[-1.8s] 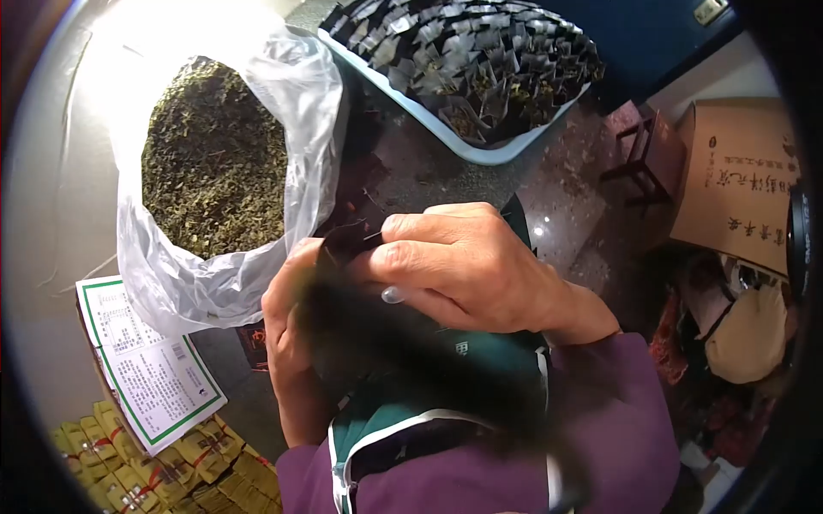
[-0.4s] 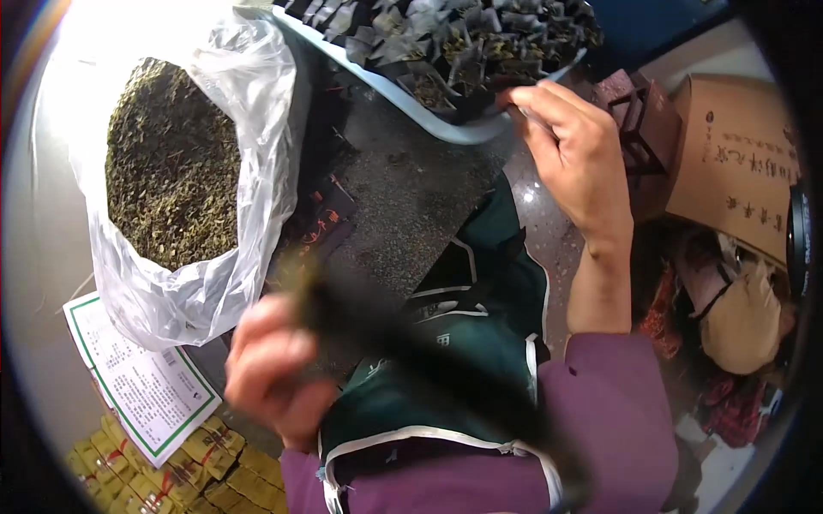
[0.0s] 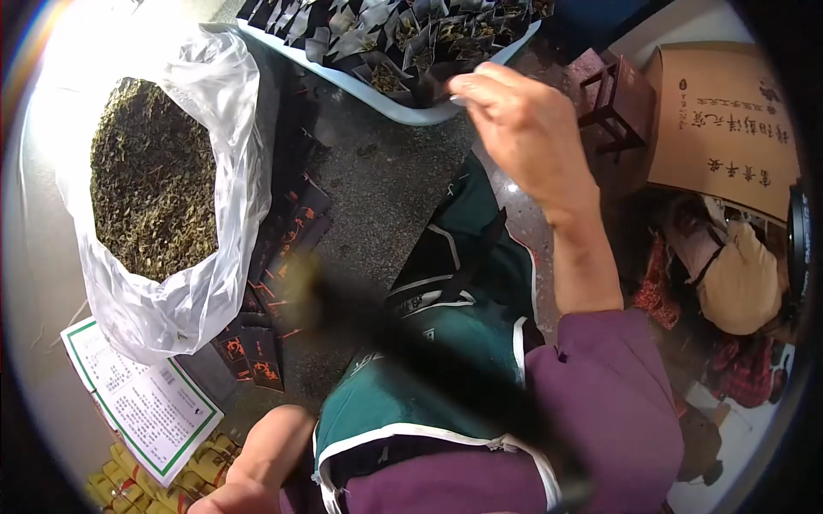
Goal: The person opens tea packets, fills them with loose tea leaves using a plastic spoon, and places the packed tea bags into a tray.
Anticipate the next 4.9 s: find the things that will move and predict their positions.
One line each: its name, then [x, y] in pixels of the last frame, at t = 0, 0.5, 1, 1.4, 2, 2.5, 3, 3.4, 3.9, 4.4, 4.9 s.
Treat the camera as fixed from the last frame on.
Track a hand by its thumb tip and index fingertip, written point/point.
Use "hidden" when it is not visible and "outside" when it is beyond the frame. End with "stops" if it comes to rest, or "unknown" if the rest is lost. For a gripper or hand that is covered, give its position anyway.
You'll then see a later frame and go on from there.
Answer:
clear plastic spoon: hidden hidden [420, 195] [409, 211] [396, 231] [378, 240] [250, 339] [240, 373] [232, 372] [203, 363] [144, 363]
black tea packet with orange print: [262, 356] [262, 356] [262, 356] [262, 356] [257, 345] [253, 368] [263, 393] [260, 385] [255, 376] [226, 365] [179, 340]
left hand: outside outside outside outside [275, 359]/[234, 351] [275, 380]/[224, 372] [290, 396]/[224, 390] [288, 391]/[222, 386] [283, 381]/[216, 374] [254, 375]/[195, 372] [206, 358]/[156, 351]
right hand: [467, 97]/[456, 81] [463, 109]/[447, 82] [389, 207]/[373, 200] [357, 199]/[346, 199] [372, 163]/[353, 176] [346, 175]/[331, 179] [235, 325]/[240, 314] [226, 370]/[240, 354] [211, 352]/[226, 351] [198, 359]/[209, 355] [141, 358]/[142, 354]

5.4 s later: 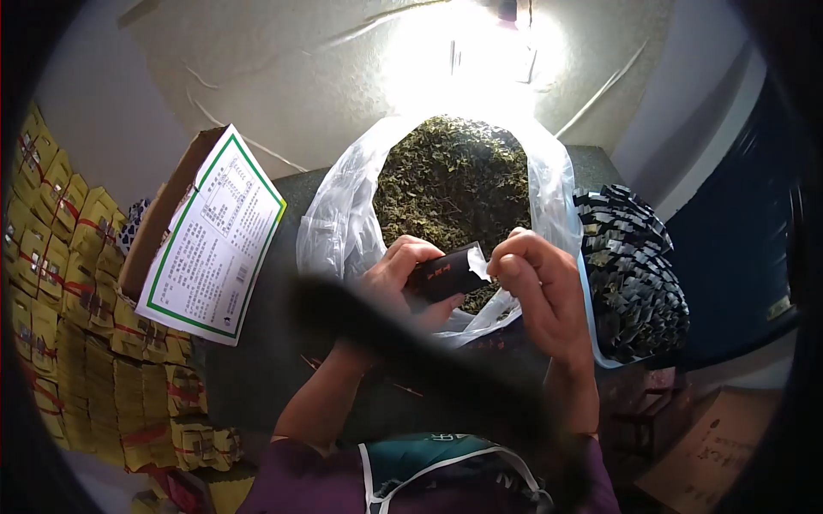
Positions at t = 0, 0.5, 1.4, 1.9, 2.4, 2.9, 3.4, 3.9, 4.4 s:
clear plastic spoon: [489, 267] [515, 239] [474, 213] [459, 236] [483, 208] [453, 211] [452, 227] [487, 225] [536, 277]
black tea packet with orange print: [446, 274] [424, 258] [411, 237] [430, 247] [415, 238] [405, 232] [416, 242] [424, 238] [456, 303]
left hand: [454, 299]/[440, 260] [438, 275]/[418, 243] [422, 256]/[396, 221] [439, 265]/[417, 232] [429, 258]/[402, 228] [417, 251]/[391, 223] [423, 257]/[399, 225] [428, 260]/[415, 225] [462, 331]/[449, 271]
right hand: [500, 260]/[492, 266] [547, 224]/[539, 233] [506, 190]/[494, 205] [465, 235]/[460, 229] [505, 203]/[497, 205] [477, 198]/[463, 205] [471, 216]/[460, 222] [510, 238]/[499, 224] [574, 292]/[564, 276]

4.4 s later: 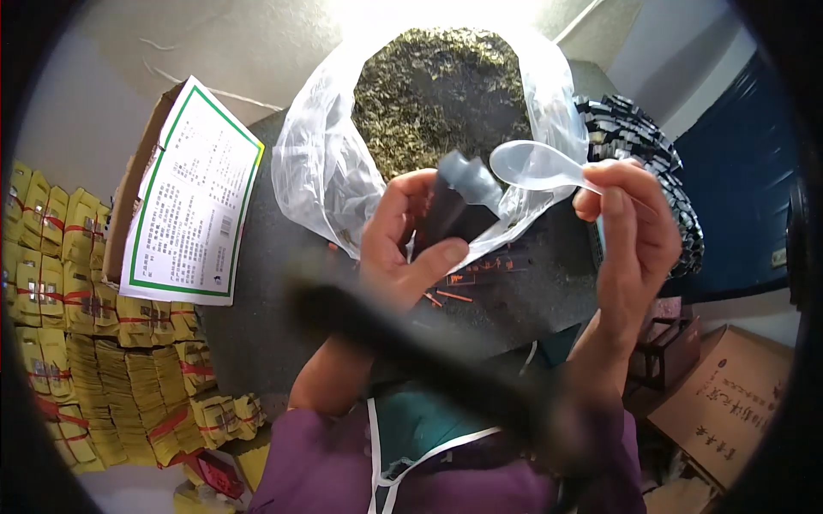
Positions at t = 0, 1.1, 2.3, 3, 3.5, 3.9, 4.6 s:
black tea packet with orange print: [455, 209] [646, 325] hidden hidden hidden hidden hidden
left hand: [466, 244]/[443, 174] [623, 341]/[624, 303] [635, 310]/[674, 276] [435, 372]/[421, 361] [411, 341]/[405, 320] [406, 337]/[399, 321] [343, 376]/[335, 363]
right hand: [597, 187]/[584, 168] [651, 344]/[659, 339] [670, 314]/[678, 301] [576, 305]/[573, 301] [580, 307]/[579, 304] [567, 301]/[572, 291] [545, 312]/[551, 300]

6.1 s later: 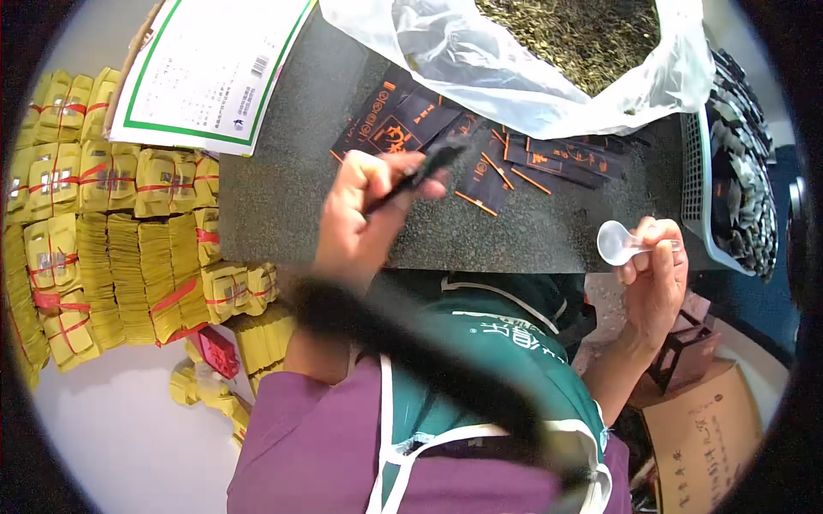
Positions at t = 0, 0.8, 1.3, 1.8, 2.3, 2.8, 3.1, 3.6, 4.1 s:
clear plastic spoon: [628, 245] [709, 212] [686, 211] [617, 186] [648, 160] [692, 116] [697, 71] [679, 9] [577, 30]
black tea packet with orange print: [414, 177] [527, 193] [511, 197] [504, 193] [553, 164] [596, 120] [589, 65] [569, 18] outside
left hand: [411, 192]/[384, 189] [476, 171]/[446, 160] [455, 177]/[414, 171] [511, 254]/[482, 186] [549, 209]/[579, 112] [613, 173]/[615, 61] [605, 104]/[593, 10] [604, 39]/outside outside
right hand: [668, 241]/[646, 236] [792, 235]/[751, 214] [771, 239]/[733, 217] [639, 218]/[639, 201] [652, 200]/[654, 179] [710, 95]/[689, 99] [723, 66]/[705, 72] unknown

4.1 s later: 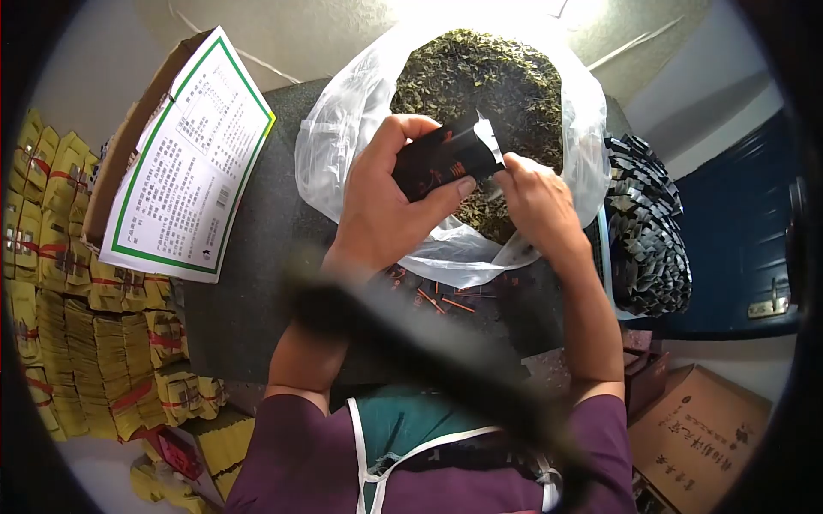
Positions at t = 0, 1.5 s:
clear plastic spoon: [492, 188] [557, 112]
black tea packet with orange print: [447, 159] [507, 125]
left hand: [466, 183]/[434, 138] [523, 153]/[493, 114]
right hand: [505, 171]/[506, 173] [585, 105]/[578, 98]

